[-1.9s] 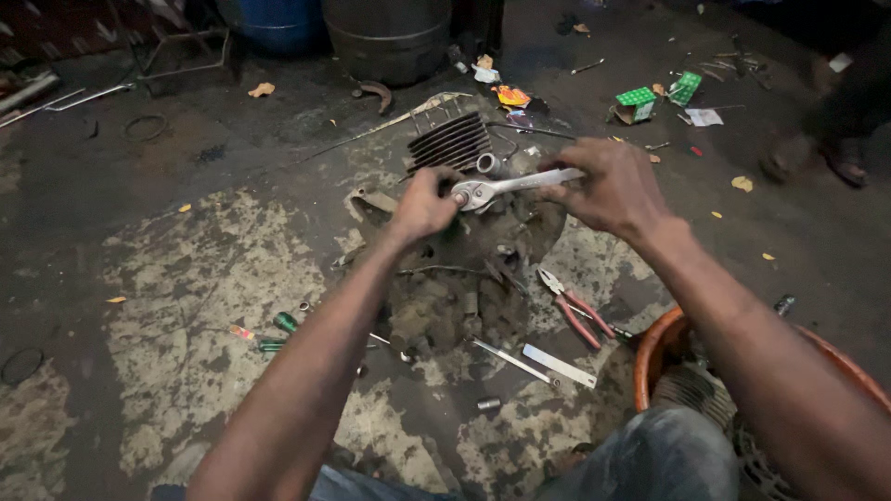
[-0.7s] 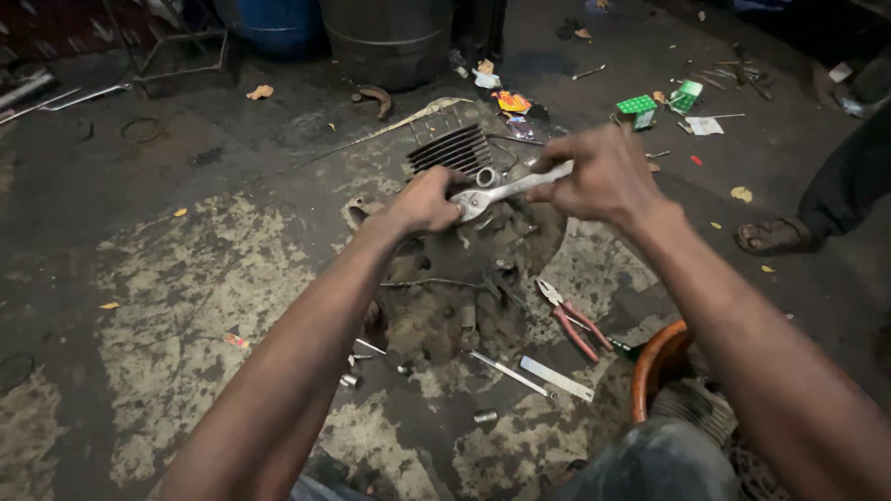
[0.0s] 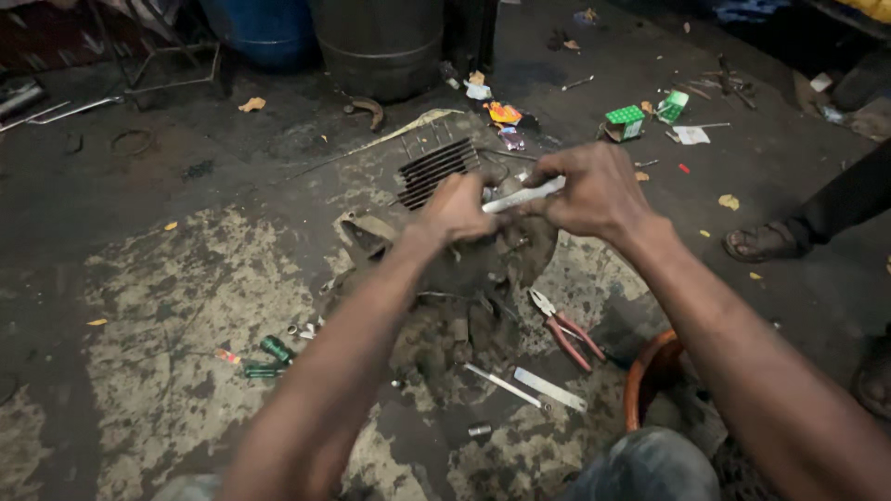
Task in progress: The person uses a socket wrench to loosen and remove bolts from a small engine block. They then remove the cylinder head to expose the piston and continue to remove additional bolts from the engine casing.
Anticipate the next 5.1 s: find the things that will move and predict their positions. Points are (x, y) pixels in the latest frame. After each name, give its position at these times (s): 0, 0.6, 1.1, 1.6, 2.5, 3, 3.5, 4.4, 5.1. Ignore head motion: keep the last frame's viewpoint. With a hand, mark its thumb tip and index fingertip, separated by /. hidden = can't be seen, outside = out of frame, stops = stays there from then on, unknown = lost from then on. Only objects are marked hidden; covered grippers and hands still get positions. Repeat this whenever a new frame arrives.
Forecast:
silver ratchet wrench: (515, 199) (527, 185) (522, 169) (424, 151) (389, 204) (439, 148) (438, 159) (403, 221) (423, 226)
short steel socket: hidden hidden hidden hidden (455, 229) hidden hidden (451, 250) (438, 250)
left hand: (501, 219)/(496, 185) (480, 214)/(484, 184) (479, 214)/(485, 178) (463, 172)/(456, 158) (402, 200)/(398, 195) (453, 170)/(438, 155) (452, 170)/(451, 164) (398, 201)/(406, 206) (456, 243)/(449, 245)
right hand: (523, 213)/(537, 186) (631, 103)/(583, 110) (609, 102)/(574, 110) (396, 72)/(398, 73) (537, 259)/(535, 255) (530, 218)/(532, 216) (518, 217)/(518, 213) (455, 267)/(445, 239) (449, 194)/(448, 199)

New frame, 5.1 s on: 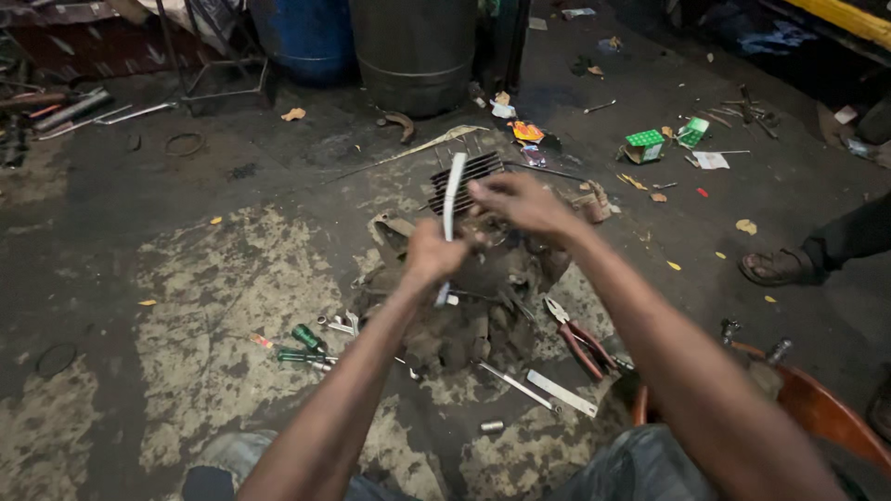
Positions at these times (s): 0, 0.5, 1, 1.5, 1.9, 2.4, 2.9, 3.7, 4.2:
silver ratchet wrench: (448, 223) (534, 171) (606, 215) (539, 224) (526, 208) stops
left hand: (478, 239)/(471, 242) (463, 251)/(448, 240) (483, 225)/(470, 218) (479, 214)/(467, 221) (485, 226)/(471, 237) (480, 218)/(464, 230) (481, 222)/(468, 235) (474, 233)/(455, 229) (479, 212)/(464, 221)
right hand: (475, 193)/(473, 199) (586, 128)/(562, 142) (654, 199)/(642, 199) (518, 185)/(517, 197) (512, 188)/(515, 194) (514, 188)/(518, 195) (512, 188)/(518, 194) (514, 188)/(519, 193) (513, 192)/(522, 202)

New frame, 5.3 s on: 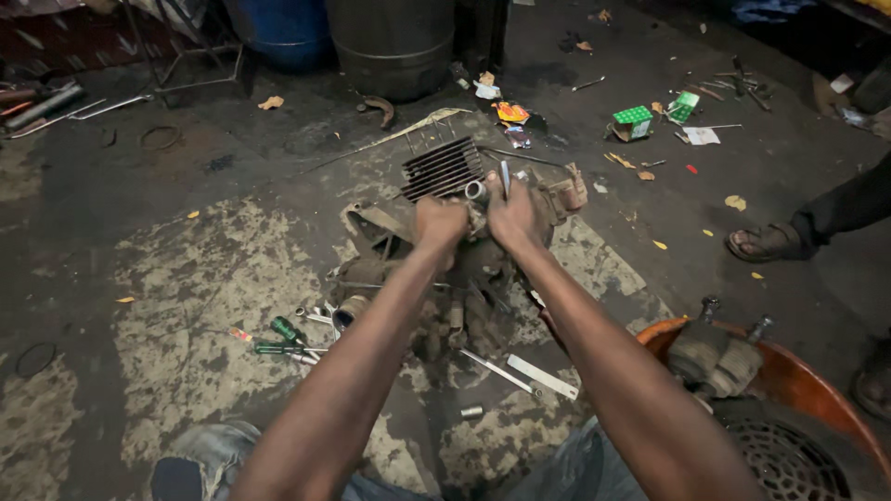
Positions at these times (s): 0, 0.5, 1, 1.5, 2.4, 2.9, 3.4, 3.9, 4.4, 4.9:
left hand: (460, 203)/(457, 218) (443, 206)/(452, 216) (471, 216)/(464, 207) (467, 215)/(455, 201) stops

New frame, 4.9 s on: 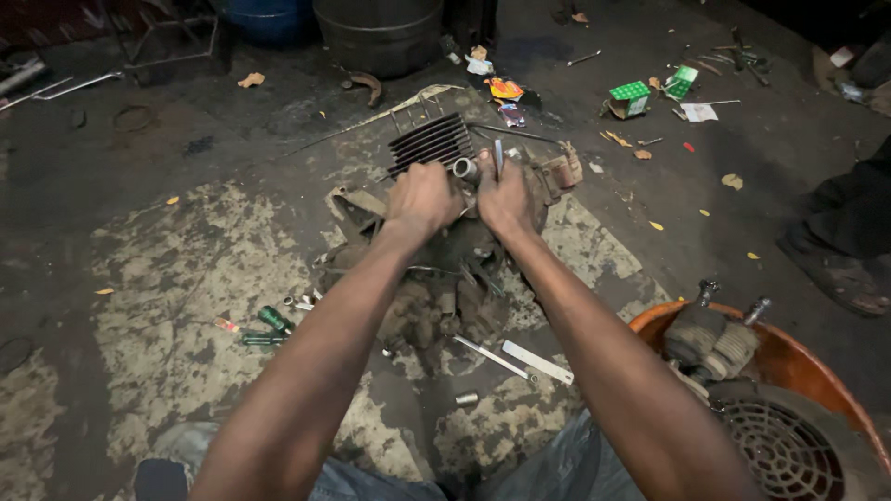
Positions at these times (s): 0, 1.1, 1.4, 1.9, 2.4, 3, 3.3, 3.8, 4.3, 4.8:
left hand: (451, 192)/(436, 184) (452, 197)/(442, 180) (451, 195)/(448, 180) (453, 187)/(434, 186) (457, 188)/(439, 185) (456, 197)/(445, 184) (445, 191)/(440, 186) (454, 191)/(438, 203) (444, 206)/(436, 186) (451, 192)/(441, 197)

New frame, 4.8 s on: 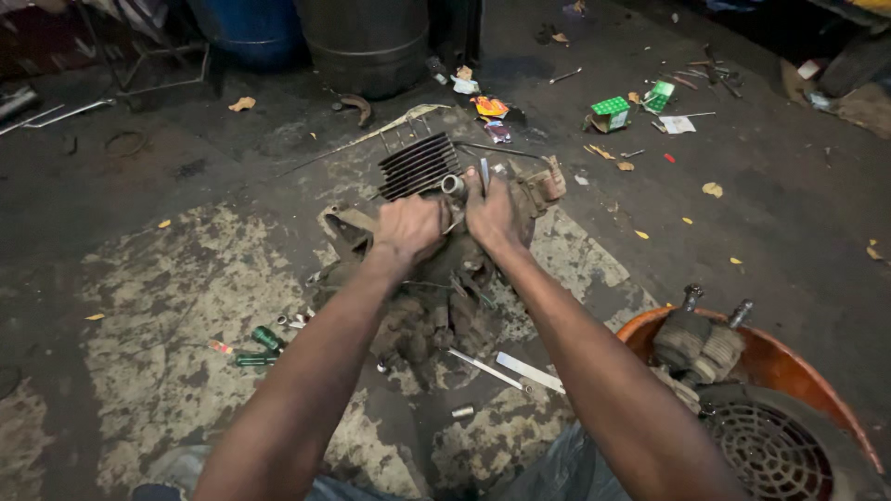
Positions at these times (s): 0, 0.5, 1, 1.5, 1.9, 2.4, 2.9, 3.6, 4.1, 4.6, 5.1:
silver ratchet wrench: (486, 186) (488, 188) (486, 188) (484, 190) (507, 245) (563, 274) (648, 296) (497, 329) (450, 383) (449, 384) (450, 414)
left hand: (440, 212)/(431, 217) (440, 220)/(427, 207) (439, 208)/(426, 207) (428, 212)/(417, 212) (448, 238)/(434, 231) (508, 256)/(486, 229) (452, 257)/(443, 246) (284, 338)/(289, 345) (315, 405)/(313, 384) (333, 397)/(325, 385) (381, 406)/(382, 412)
right hand: (471, 170)/(475, 183) (472, 170)/(475, 184) (471, 173)/(477, 185) (469, 175)/(475, 185) (480, 230)/(485, 232) (530, 237)/(532, 251) (635, 314)/(654, 319) (479, 279)/(496, 307) (423, 399)/(438, 388) (415, 403)/(437, 389) (417, 436)/(426, 422)

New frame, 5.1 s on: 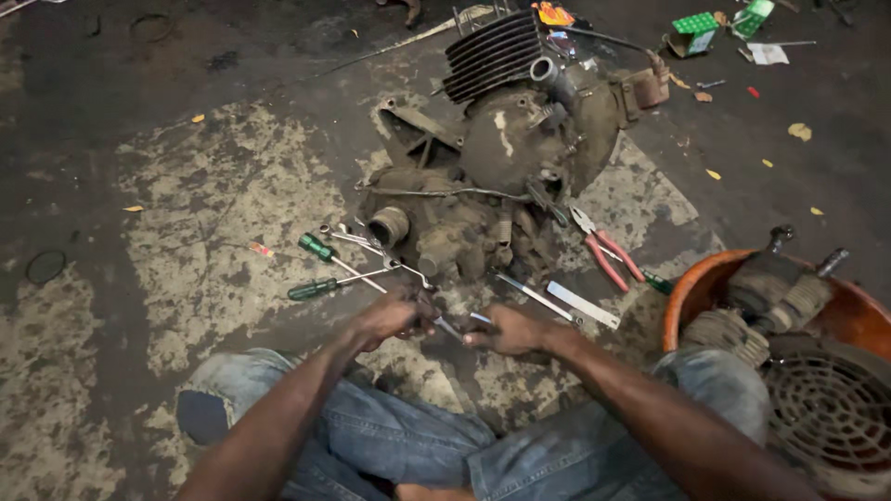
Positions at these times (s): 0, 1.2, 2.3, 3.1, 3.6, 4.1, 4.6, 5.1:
silver ratchet wrench: (498, 328) (489, 334) (518, 317) (557, 289) (561, 290) (581, 268) (561, 272) (532, 275)
steel socket extension bar: (443, 324) (445, 330) (460, 313) (475, 317) (485, 319) (482, 240) (478, 230) (471, 221)
left hand: (433, 312)/(432, 318) (444, 340)/(458, 325) (440, 340)/(444, 323) (455, 337)/(456, 317) (456, 343)/(466, 306) (459, 251)/(455, 212) (470, 229)/(482, 224) (445, 178)/(436, 188)
right hand: (465, 344)/(472, 334) (457, 351)/(455, 342) (477, 301)/(473, 293) (616, 218)/(599, 250) (589, 229)/(592, 257) (657, 212)/(634, 247) (614, 227)/(582, 259) (543, 283)/(536, 266)

